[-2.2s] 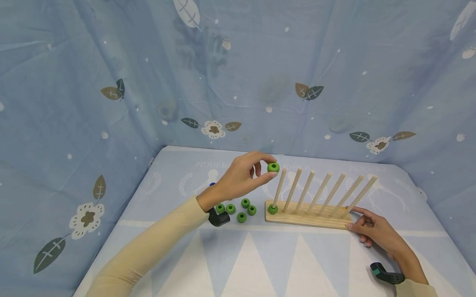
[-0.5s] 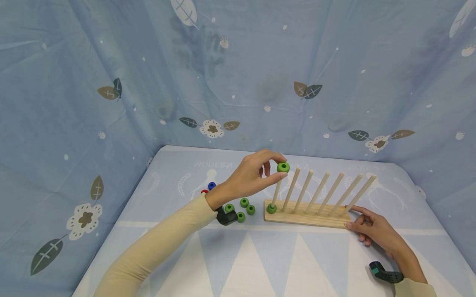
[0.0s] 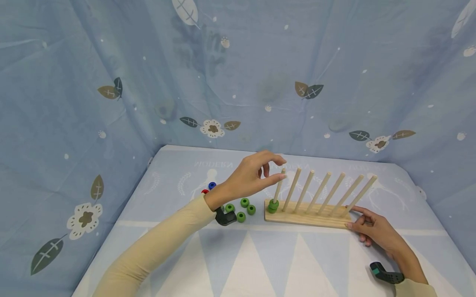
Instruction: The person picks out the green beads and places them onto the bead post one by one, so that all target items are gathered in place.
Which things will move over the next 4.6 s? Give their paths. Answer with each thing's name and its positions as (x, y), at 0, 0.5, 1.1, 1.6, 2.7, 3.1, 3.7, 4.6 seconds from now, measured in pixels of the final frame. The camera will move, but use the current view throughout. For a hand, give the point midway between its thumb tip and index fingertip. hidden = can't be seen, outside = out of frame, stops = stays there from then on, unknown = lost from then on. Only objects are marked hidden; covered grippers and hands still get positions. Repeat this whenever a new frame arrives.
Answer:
left hand: (282, 171) (271, 174) (260, 178) (253, 181) (235, 193) (229, 198) (223, 203) (220, 208)

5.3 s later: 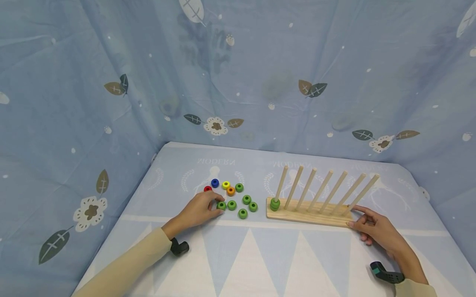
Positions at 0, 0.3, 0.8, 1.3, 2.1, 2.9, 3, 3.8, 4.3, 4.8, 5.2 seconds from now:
green wooden bead: (222, 205) (222, 206) (220, 204) (221, 202) (222, 195) (224, 190) (226, 189) (229, 187) (232, 183) (233, 181) (234, 179)
left hand: (221, 208) (222, 208) (221, 206) (221, 205) (222, 197) (225, 192) (226, 191) (229, 188) (232, 185) (233, 183) (235, 181)

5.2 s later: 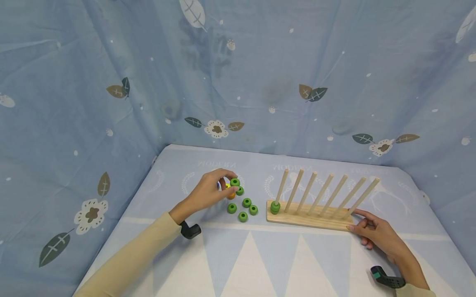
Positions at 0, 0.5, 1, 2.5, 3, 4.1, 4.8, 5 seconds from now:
green wooden bead: (235, 182) (237, 180) (239, 178) (251, 171) (255, 170) (266, 167) (275, 166) (278, 166)
left hand: (235, 184) (237, 183) (240, 180) (251, 173) (256, 172) (267, 169) (276, 168) (279, 168)

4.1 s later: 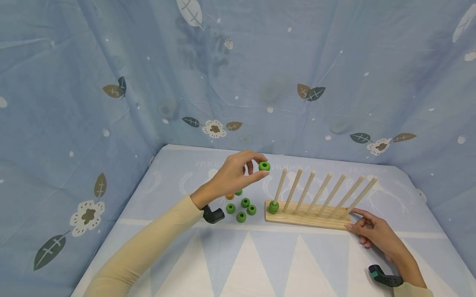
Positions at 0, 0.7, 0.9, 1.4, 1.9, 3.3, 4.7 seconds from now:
green wooden bead: (264, 167) (274, 165) (276, 165) (284, 167) (285, 167) (275, 201) (275, 201)
left hand: (265, 169) (274, 168) (277, 168) (284, 169) (286, 170) (276, 174) (250, 189)

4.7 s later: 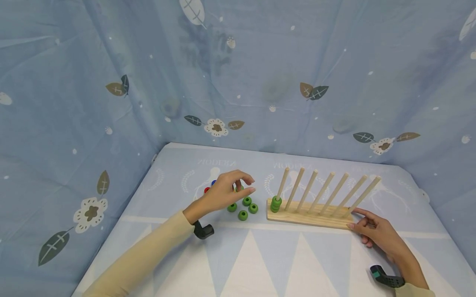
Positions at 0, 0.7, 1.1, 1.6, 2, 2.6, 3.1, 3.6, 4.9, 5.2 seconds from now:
left hand: (252, 188) (244, 197) (238, 199) (235, 205) (233, 207) (232, 208) (232, 208) (232, 208) (232, 201) (233, 200)

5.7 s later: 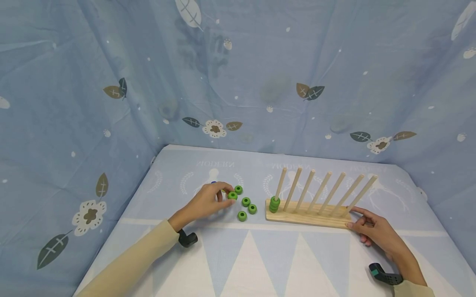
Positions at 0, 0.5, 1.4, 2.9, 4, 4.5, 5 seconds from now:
green wooden bead: (233, 196) (234, 193) (236, 189) (240, 184) (249, 176) (253, 174) (259, 172)
left hand: (232, 198) (234, 195) (235, 192) (241, 186) (249, 178) (253, 177) (259, 174)

